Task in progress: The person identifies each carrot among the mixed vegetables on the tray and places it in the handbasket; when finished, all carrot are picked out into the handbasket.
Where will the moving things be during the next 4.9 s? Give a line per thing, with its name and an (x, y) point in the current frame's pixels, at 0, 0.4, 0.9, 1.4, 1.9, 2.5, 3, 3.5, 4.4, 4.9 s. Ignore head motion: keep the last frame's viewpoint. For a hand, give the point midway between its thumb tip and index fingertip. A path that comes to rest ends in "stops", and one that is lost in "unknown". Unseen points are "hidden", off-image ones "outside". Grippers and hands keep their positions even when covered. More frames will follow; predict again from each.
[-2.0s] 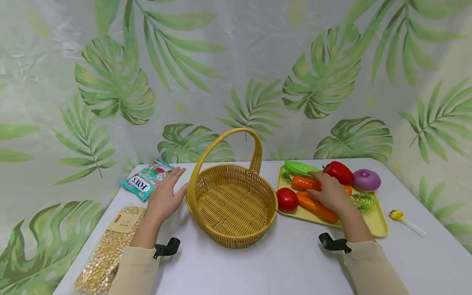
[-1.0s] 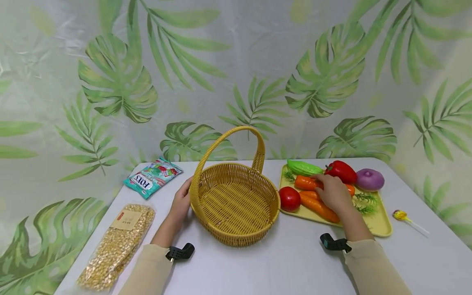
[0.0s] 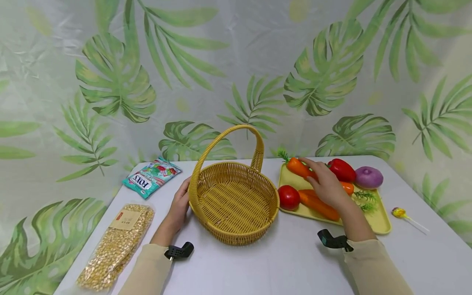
orange carrot with green top: (302, 170) (295, 169) (268, 173) (242, 181) (231, 200) (227, 215) (228, 218) stops
right hand: (305, 168) (296, 166) (269, 169) (243, 173) (229, 191) (224, 207) (226, 211) (238, 199) (283, 175) (303, 182)

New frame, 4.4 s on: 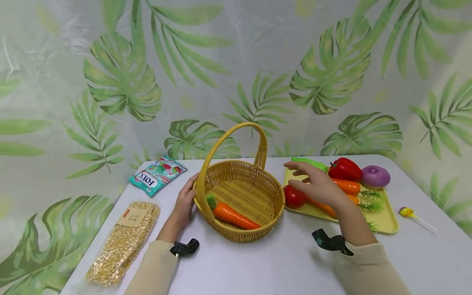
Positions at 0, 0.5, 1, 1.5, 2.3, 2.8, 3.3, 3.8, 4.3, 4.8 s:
orange carrot with green top: (352, 199) (352, 199) (352, 199) (331, 194) (329, 191) (327, 180) (320, 176) (306, 177) (293, 183) (276, 185)
right hand: (288, 173) (308, 181) (321, 190) (326, 193) (326, 189) (323, 177) (315, 171) (302, 179) (290, 182) (277, 184)

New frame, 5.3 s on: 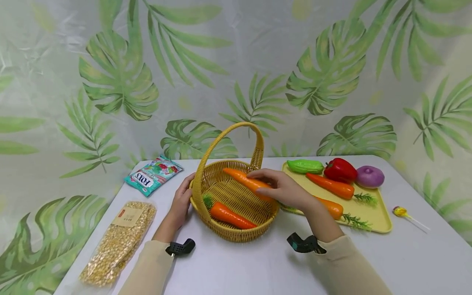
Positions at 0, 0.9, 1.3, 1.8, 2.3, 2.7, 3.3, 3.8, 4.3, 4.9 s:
orange carrot with green top: (250, 183) (226, 197) (228, 202) (230, 204) stops
right hand: (254, 181) (227, 193) (228, 199) (231, 204) (241, 196) (251, 190) (272, 179) (290, 175) (301, 184) (307, 194)

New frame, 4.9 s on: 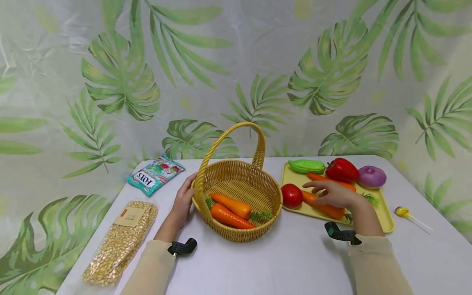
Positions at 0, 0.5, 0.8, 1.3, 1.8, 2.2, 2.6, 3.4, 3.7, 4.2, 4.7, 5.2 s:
orange carrot with green top: (324, 206) (324, 205) (324, 204) (319, 192) (312, 182) (300, 180) (286, 183) (250, 185) (240, 184) (233, 191) (235, 195) (235, 196)
right hand: (309, 194) (311, 198) (312, 196) (312, 185) (307, 177) (295, 175) (282, 178) (247, 181) (236, 180) (230, 187) (232, 190) (232, 193)

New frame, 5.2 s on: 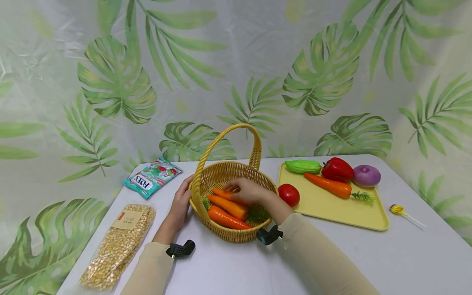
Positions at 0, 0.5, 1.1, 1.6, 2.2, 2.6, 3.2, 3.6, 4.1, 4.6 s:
right hand: (229, 194) (230, 188) (249, 179) (279, 175) (306, 173) (316, 174) (323, 179) (323, 183) (324, 186) (321, 183)

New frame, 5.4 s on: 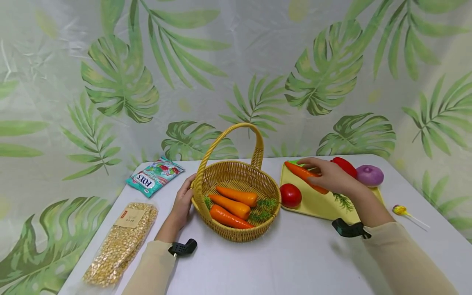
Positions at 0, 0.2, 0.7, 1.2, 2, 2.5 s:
orange carrot with green top: (307, 177) (299, 175) (279, 174) (257, 174) (233, 172) (236, 179)
right hand: (304, 171) (297, 172) (278, 169) (256, 170) (233, 168) (236, 176)

